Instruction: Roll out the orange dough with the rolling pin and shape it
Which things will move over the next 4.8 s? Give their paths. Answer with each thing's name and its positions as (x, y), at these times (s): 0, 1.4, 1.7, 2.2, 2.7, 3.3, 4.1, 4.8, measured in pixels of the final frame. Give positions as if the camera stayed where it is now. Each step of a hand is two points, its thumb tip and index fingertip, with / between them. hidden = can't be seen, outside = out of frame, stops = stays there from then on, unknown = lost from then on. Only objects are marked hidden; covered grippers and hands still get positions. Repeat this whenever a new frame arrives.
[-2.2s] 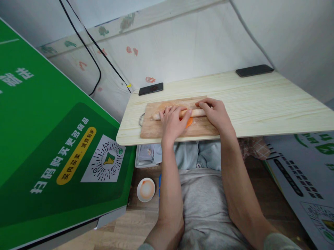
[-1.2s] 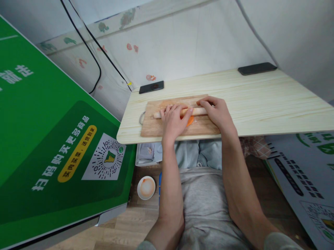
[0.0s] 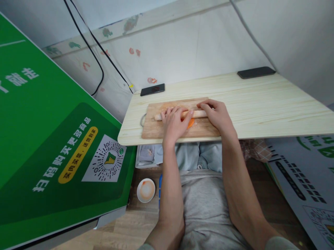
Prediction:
left hand: (191, 111)/(189, 112) (191, 111)/(189, 112) (191, 111)/(189, 112) (191, 111)/(189, 112) (191, 112)/(189, 113) (191, 112)/(189, 112) (192, 119)/(189, 112) (191, 117)/(189, 109)

